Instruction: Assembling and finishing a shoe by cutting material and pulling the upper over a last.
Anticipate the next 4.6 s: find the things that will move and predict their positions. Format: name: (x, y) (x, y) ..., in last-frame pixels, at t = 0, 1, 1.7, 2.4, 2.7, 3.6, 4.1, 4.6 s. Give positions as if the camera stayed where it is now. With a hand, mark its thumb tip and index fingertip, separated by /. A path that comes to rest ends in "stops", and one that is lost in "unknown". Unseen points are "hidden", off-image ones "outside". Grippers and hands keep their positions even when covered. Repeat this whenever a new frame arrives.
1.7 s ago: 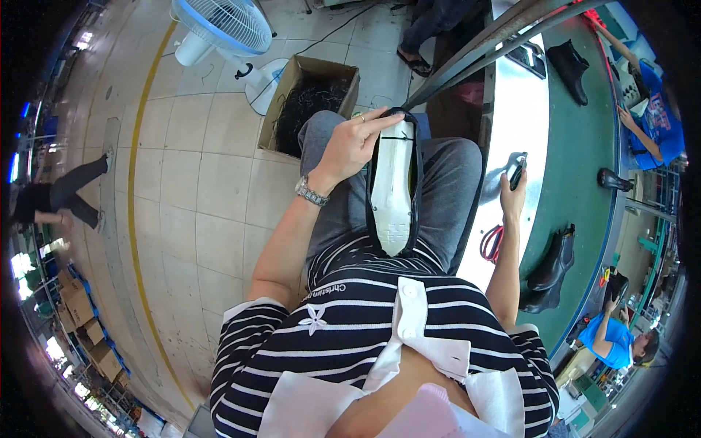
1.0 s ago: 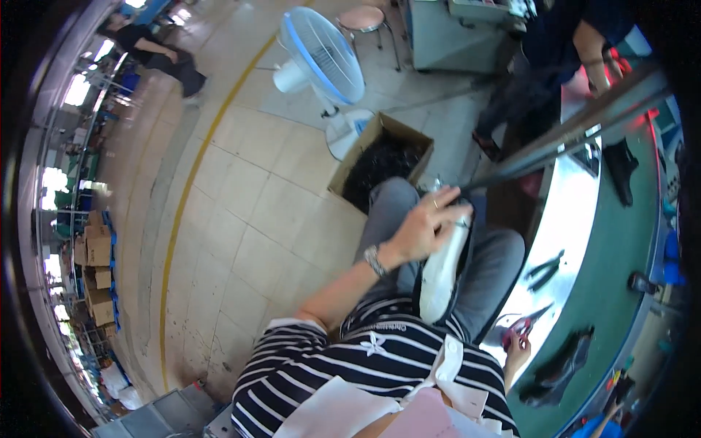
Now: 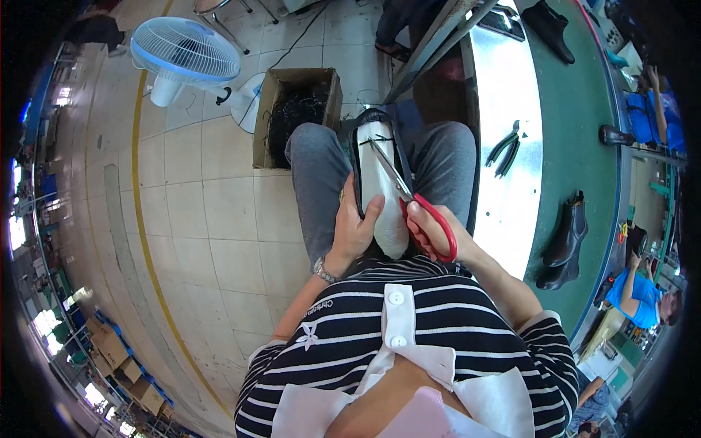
black ankle boot on a last: (382, 184) (390, 187) (379, 188) (315, 165) (315, 175) (294, 167) (287, 149) (313, 124)
red-handled scissors: (412, 204) (507, 231) stops
thin black strip of material: (376, 140) (249, 121) hidden hidden hidden hidden hidden hidden
left hand: (380, 198)/(357, 172) (267, 125)/(266, 115) (383, 185)/(369, 155) (310, 202)/(283, 102) (314, 141)/(309, 104) (277, 124)/(295, 106) (256, 117)/(268, 87) (326, 188)/(293, 130)
right hand: (414, 199)/(414, 236) (487, 206)/(497, 191) (411, 196)/(406, 175) (352, 215)/(342, 140) (348, 199)/(343, 118) (316, 184)/(314, 126) (335, 224)/(311, 122) (370, 203)/(373, 123)

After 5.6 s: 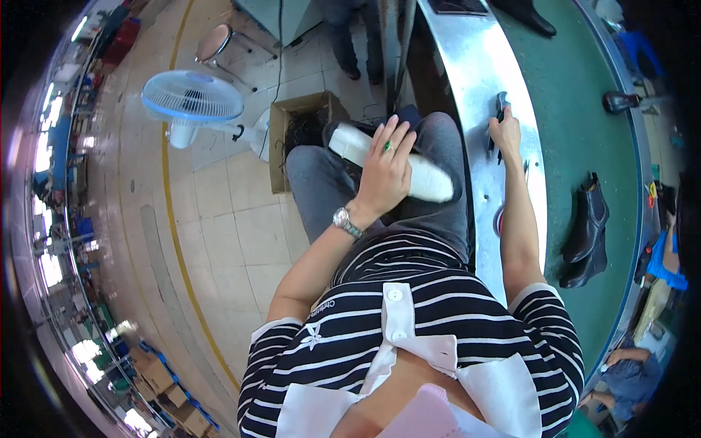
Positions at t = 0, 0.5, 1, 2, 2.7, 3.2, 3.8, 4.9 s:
black ankle boot on a last: (394, 166) (400, 113) (391, 127) (391, 131) (395, 125) (393, 125) (387, 126) (394, 123)
green-handled lasting pliers: (501, 118) (493, 141) (451, 133) (448, 114) (451, 101) (444, 92) (428, 89) (420, 88)
left hand: (404, 159)/(414, 135) (412, 83)/(402, 77) (410, 150)/(387, 87) (417, 147)/(410, 110) (417, 136)/(410, 105) (422, 138)/(409, 102) (421, 134)/(407, 102) (392, 140)/(387, 109)
right hand: (493, 116)/(505, 110) (483, 148)/(485, 118) (431, 134)/(424, 107) (447, 124)/(439, 94) (447, 107)/(451, 78) (442, 106)/(441, 79) (435, 111)/(437, 70) (430, 112)/(426, 66)

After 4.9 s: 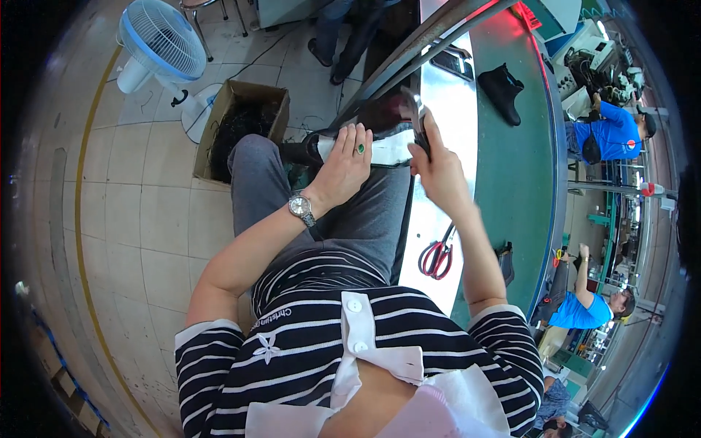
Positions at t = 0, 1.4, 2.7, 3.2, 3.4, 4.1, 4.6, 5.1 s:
black ankle boot on a last: (367, 147) (362, 141) (352, 175) (309, 197) (314, 198) (320, 198) (315, 207) (317, 203)
green-handled lasting pliers: (419, 129) (375, 138) (398, 153) (337, 212) (321, 211) (330, 225) (320, 165) (331, 145)
left hand: (358, 162)/(367, 131) (337, 154)/(343, 123) (322, 203)/(287, 137) (280, 205)/(280, 202) (289, 213)/(290, 213) (296, 183)/(308, 171) (308, 183)/(311, 162) (312, 183)/(315, 162)
right hand: (412, 151)/(426, 111) (379, 157)/(380, 115) (398, 172)/(402, 142) (347, 230)/(331, 188) (341, 231)/(312, 190) (351, 240)/(321, 211) (349, 187)/(303, 153) (348, 164)/(321, 132)

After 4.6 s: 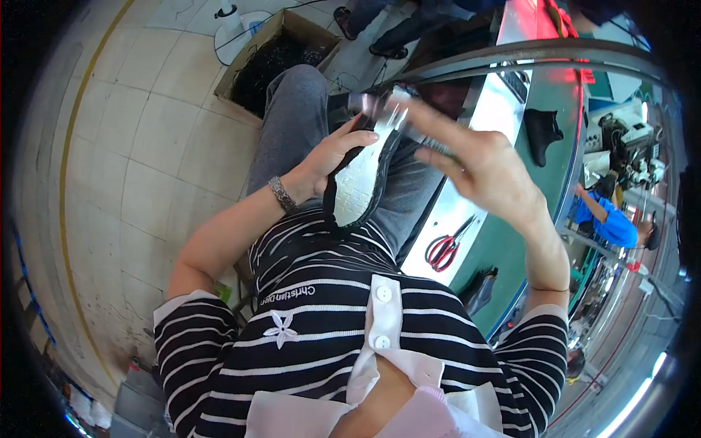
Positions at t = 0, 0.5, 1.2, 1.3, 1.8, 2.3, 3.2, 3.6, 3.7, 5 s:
black ankle boot on a last: (365, 164) (367, 160) (367, 160) (369, 159) (378, 150) (378, 153) (375, 155) stops
green-handled lasting pliers: (411, 126) (408, 110) (395, 123) (396, 128) (379, 188) (390, 198) (376, 158) (388, 209) (383, 202) (350, 205)
left hand: (374, 137)/(372, 117) (378, 139)/(376, 118) (375, 150)/(366, 117) (376, 154)/(370, 118) (342, 138)/(369, 143) (363, 163)/(359, 133) (357, 186)/(354, 144) (328, 159)/(350, 146) (329, 159)/(348, 144) (356, 209)/(342, 139)
right hand: (427, 159)/(402, 107) (415, 135)/(404, 93) (402, 153)/(393, 106) (397, 157)/(392, 109) (408, 201)/(367, 171) (410, 216)/(376, 180) (386, 186)/(376, 144) (387, 227)/(373, 187) (390, 222)/(370, 181) (376, 216)/(324, 195)

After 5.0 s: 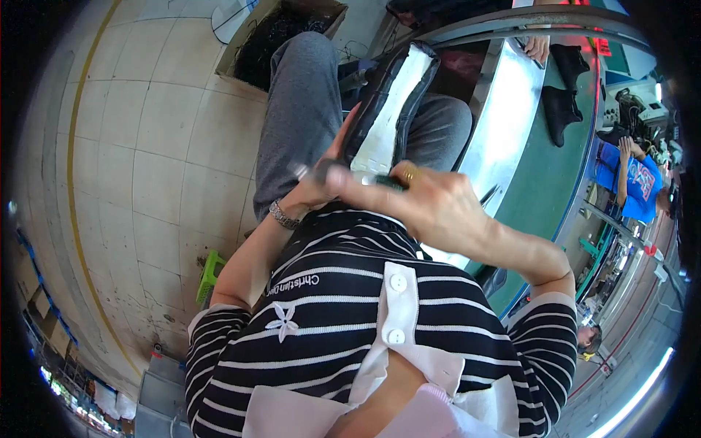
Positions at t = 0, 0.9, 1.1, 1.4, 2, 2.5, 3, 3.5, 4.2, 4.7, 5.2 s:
black ankle boot on a last: (387, 118) (388, 117) (389, 118) (386, 115) (390, 120) (381, 113) (384, 131) (382, 127) (383, 130) (379, 127) (395, 131)
green-handled lasting pliers: (367, 180) (412, 179) (409, 181) (394, 172) (399, 196) (413, 183) (518, 63) (475, 107) (464, 120) (514, 163) (470, 210)
left hand: (372, 182)/(352, 107) (344, 143)/(356, 122) (351, 146)/(353, 118) (368, 176)/(353, 122) (378, 201)/(352, 118) (348, 189)/(355, 179) (382, 166)/(384, 156) (382, 169)/(382, 160) (384, 172)/(382, 159) (375, 178)/(375, 153) (418, 129)/(398, 97)
right hand: (395, 190)/(337, 171) (432, 187)/(364, 190) (431, 198)/(370, 183) (398, 187)/(345, 168) (390, 215)/(347, 202) (405, 195)/(339, 193) (448, 84)/(471, 47) (433, 125)/(409, 77) (429, 160)/(414, 105) (458, 174)/(503, 133) (450, 209)/(449, 185)

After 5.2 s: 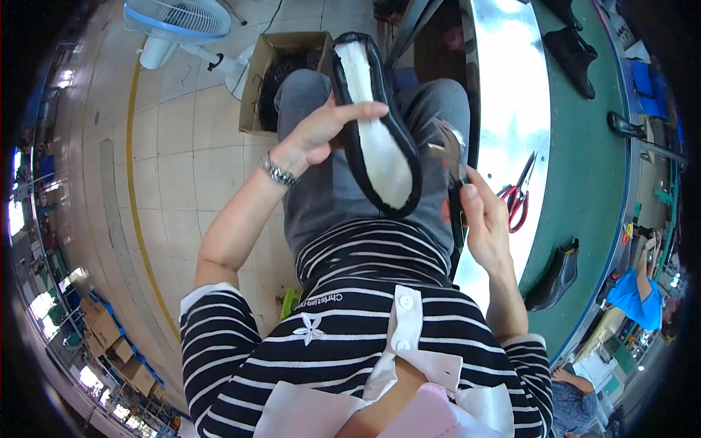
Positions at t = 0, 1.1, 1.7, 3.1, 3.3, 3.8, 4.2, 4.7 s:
black ankle boot on a last: (375, 129) (391, 182) (395, 160) (390, 169) (391, 183) (441, 187) (457, 161) (459, 166)
green-handled lasting pliers: (453, 181) (430, 229) (440, 215) (496, 168) (492, 165) (507, 178) stops
left hand: (385, 117)/(372, 95) (411, 159)/(388, 140) (409, 125)/(402, 126) (368, 107)/(399, 134) (373, 112)/(406, 150) (471, 155)/(481, 153) (450, 140)/(448, 79) (478, 129)/(457, 85)
right hand: (458, 190)/(456, 165) (411, 219)/(434, 260) (422, 180)/(431, 230) (490, 179)/(496, 172) (493, 176)/(500, 155) (462, 166)/(404, 165) (499, 168)/(423, 167) (499, 174)/(425, 169)

